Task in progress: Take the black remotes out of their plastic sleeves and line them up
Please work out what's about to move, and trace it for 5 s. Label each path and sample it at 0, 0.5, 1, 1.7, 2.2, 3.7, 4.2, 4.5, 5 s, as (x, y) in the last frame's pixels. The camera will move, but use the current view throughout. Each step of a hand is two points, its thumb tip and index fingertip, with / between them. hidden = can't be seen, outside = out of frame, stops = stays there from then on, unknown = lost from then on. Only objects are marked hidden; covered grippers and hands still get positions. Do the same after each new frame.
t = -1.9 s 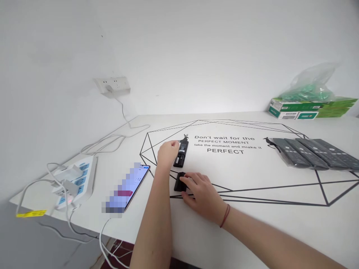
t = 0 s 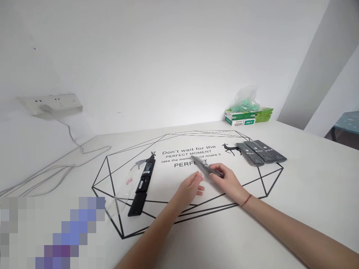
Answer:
black remote control: (206, 169) (195, 166) (197, 169) (199, 182) (193, 193) (203, 182) (206, 179) (202, 181) (202, 181)
clear plastic sleeve: (206, 169) (195, 165) (196, 163) (186, 156) (157, 155) hidden hidden hidden hidden
left hand: (201, 174)/(205, 176) (199, 171)/(197, 168) (201, 173)/(203, 170) (192, 167)/(195, 166) (156, 152)/(153, 147) (195, 178)/(200, 179) (200, 177)/(205, 187) (204, 182)/(207, 172) (198, 177)/(203, 170)
right hand: (213, 174)/(210, 170) (206, 190)/(201, 180) (206, 181)/(209, 170) (204, 186)/(194, 194) (201, 211)/(197, 208) (209, 179)/(198, 192) (209, 177)/(196, 191) (201, 192)/(202, 190) (202, 188)/(197, 196)

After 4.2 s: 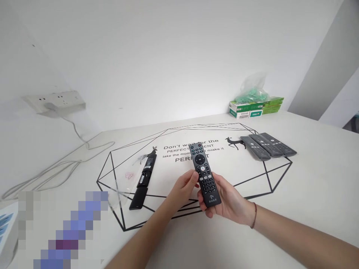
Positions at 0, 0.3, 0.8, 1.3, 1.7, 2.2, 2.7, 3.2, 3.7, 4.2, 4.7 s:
black remote control: (204, 174) (199, 176) (199, 176) (201, 175) (202, 176) (196, 177) (191, 166) (178, 172) (168, 171) (166, 170) (161, 166)
black battery cover: hidden (208, 192) (207, 194) (208, 192) (209, 194) (206, 194) (203, 184) stops
left hand: (199, 171)/(205, 182) (203, 176)/(207, 167) (197, 172)/(204, 165) (200, 172)/(207, 170) (200, 172)/(211, 175) (195, 168)/(204, 174) (193, 169)/(198, 168) (180, 163)/(182, 173) (168, 166)/(168, 162) (169, 174)/(167, 166) (164, 170)/(164, 166)
right hand: (210, 172)/(196, 186) (201, 187)/(202, 185) (201, 183)/(196, 190) (202, 184)/(197, 189) (201, 185)/(197, 190) (200, 182)/(196, 188) (200, 194)/(198, 185) (203, 191)/(207, 194) (203, 193)/(208, 195) (203, 194)/(206, 196) (202, 193)/(202, 180)

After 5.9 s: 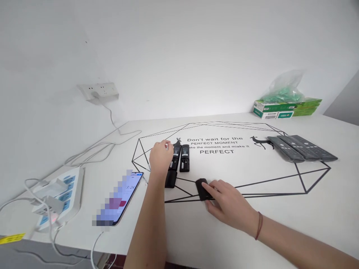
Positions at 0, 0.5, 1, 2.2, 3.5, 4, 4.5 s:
black battery cover: (204, 189) (184, 183) (182, 180) stops
black remote control: (286, 149) (286, 149) (286, 149) (280, 143) (221, 147) (217, 153) (220, 168)
clear plastic sleeve: (286, 149) (286, 149) (286, 149) (280, 143) (221, 147) (217, 153) (210, 148)
left hand: (168, 145)/(171, 144) (182, 160)/(185, 157) (181, 161)/(186, 156) (228, 164)/(230, 161) (223, 147)/(227, 147) (211, 146)/(227, 148) (204, 140)/(211, 135)
right hand: (209, 201)/(202, 186) (186, 190)/(181, 184) (189, 189)/(181, 183) (281, 149)/(280, 153) (228, 165)/(228, 164) (225, 177)/(223, 168) (227, 177)/(222, 177)

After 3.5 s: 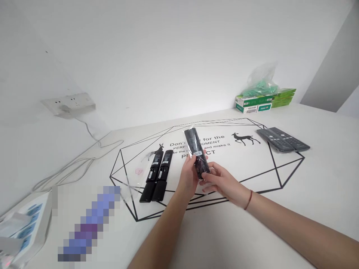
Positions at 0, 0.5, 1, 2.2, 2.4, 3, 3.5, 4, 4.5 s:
black remote control: (197, 152) (194, 159) (196, 176) (195, 188) (196, 189) (196, 187) (198, 182) (203, 170) (202, 176)
clear plastic sleeve: (197, 152) (194, 159) (186, 155) (131, 163) (125, 169) hidden hidden hidden hidden
left hand: (196, 154)/(203, 152) (186, 153)/(203, 153) (176, 149)/(186, 142) (128, 149)/(120, 147) (124, 161)/(123, 159) (140, 170)/(141, 168) (151, 152)/(152, 147) (195, 163)/(210, 165) (195, 162)/(209, 162)
right hand: (202, 173)/(204, 171) (200, 187)/(198, 176) (198, 188)/(195, 188) (195, 190)/(196, 196) (195, 190)/(196, 195) (196, 189)/(198, 196) (201, 179)/(199, 190) (209, 164)/(201, 183) (198, 176)/(199, 181)

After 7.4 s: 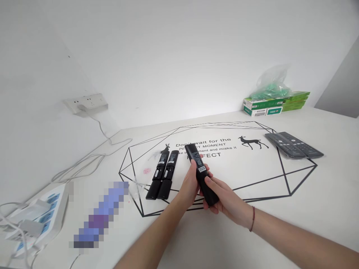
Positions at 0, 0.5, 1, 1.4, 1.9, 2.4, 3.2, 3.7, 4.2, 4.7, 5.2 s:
black remote control: (201, 173) (193, 171) (188, 171) (187, 169) (182, 163) (181, 162) (179, 166) stops
black battery cover: (209, 191) (209, 196) (207, 196) (207, 198) (204, 208) (204, 203) (188, 203) (174, 193) stops
black remote control: (286, 146) (286, 146) (286, 146) (286, 146) (286, 146) (286, 146) (286, 146) (286, 146) (286, 146) (271, 142) (206, 167)
clear plastic sleeve: (286, 146) (286, 146) (286, 146) (286, 146) (286, 146) (286, 146) (286, 146) (286, 146) (286, 146) (271, 142) (206, 167)
left hand: (192, 158)/(203, 156) (191, 159)/(194, 164) (186, 165)/(186, 162) (190, 173)/(186, 164) (185, 168)/(186, 163) (184, 167)/(185, 163) (169, 160)/(171, 161) (165, 182)/(163, 178) (172, 159)/(173, 162) (236, 176)/(238, 174) (205, 160)/(210, 158)
right hand: (205, 176)/(201, 186) (201, 181)/(200, 188) (204, 191)/(201, 184) (206, 199)/(199, 186) (202, 217)/(193, 208) (206, 213)/(193, 198) (199, 213)/(186, 204) (178, 201)/(173, 197) (257, 152)/(260, 145) (269, 149)/(266, 150) (221, 174)/(217, 171)

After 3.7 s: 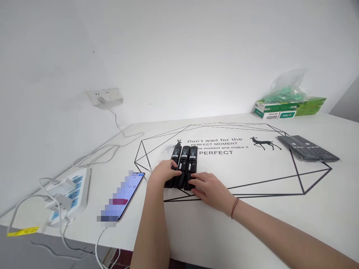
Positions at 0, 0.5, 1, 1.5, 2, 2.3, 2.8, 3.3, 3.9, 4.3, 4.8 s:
black remote control: (300, 148) (300, 148) (287, 142) (225, 158) (224, 157) (216, 154) (212, 154) (224, 165) (225, 162) (224, 167) (223, 166)
clear plastic sleeve: (300, 148) (300, 148) (287, 142) (225, 158) (225, 159) (223, 158) (214, 157) (208, 141) (199, 136) (151, 151) (156, 169)
left hand: (180, 173)/(176, 169) (188, 151)/(188, 155) (251, 171)/(252, 170) (220, 155)/(224, 153) (219, 154)/(221, 154) (208, 149)/(210, 146) (199, 142)/(205, 139) (198, 140)/(198, 133) (191, 140)/(194, 139) (149, 142)/(149, 139) (163, 157)/(160, 151)
right hand: (193, 190)/(188, 186) (271, 151)/(273, 145) (283, 149)/(279, 150) (237, 167)/(232, 165) (236, 179)/(236, 179) (237, 171)/(245, 183) (224, 162)/(211, 172) (222, 177)/(212, 174) (225, 168)/(217, 168) (223, 171)/(216, 172) (223, 168)/(218, 172)

